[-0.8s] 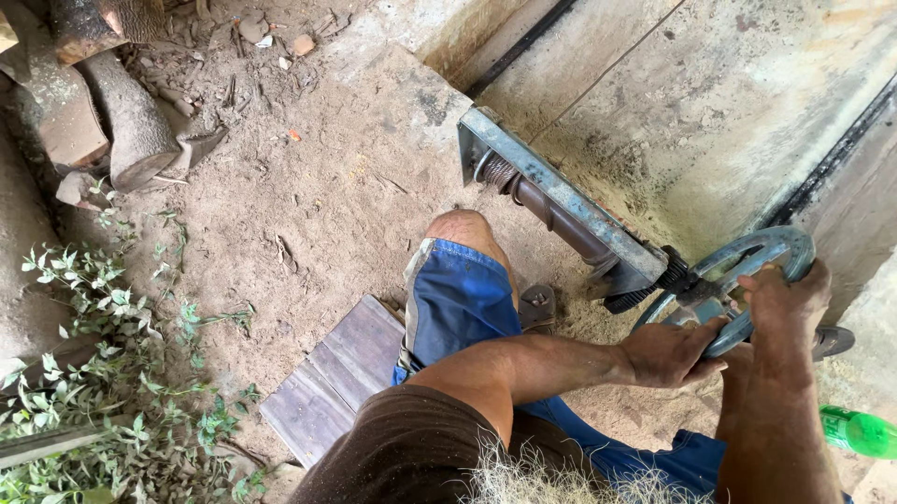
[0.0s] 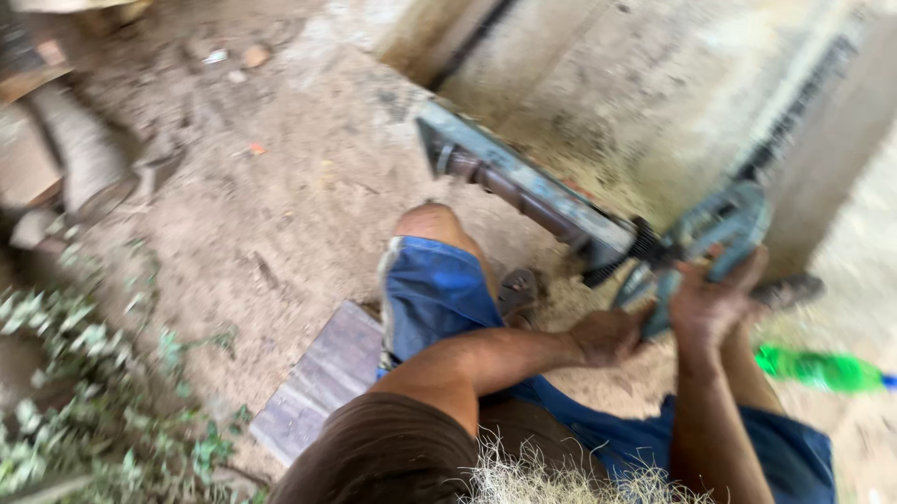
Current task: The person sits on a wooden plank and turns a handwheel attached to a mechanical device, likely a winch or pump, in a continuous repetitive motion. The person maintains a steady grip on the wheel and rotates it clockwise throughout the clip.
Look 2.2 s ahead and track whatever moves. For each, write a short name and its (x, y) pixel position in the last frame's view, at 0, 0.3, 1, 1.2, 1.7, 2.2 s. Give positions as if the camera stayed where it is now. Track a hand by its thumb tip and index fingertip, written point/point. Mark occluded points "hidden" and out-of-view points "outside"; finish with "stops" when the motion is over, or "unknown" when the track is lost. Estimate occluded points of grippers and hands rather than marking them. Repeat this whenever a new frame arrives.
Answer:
blue metal handwheel: (694, 258) (689, 254) (695, 259) (689, 258) (686, 261) (674, 277)
left hand: (645, 345)/(650, 305) (614, 339)/(621, 317) (762, 198)/(719, 192) (756, 208)/(716, 197) (743, 228)/(717, 206) (727, 284)/(716, 243)
right hand: (692, 261)/(760, 250) (689, 268)/(759, 255) (650, 296)/(678, 285) (634, 308)/(649, 297) (621, 319)/(636, 304) (609, 336)/(623, 323)

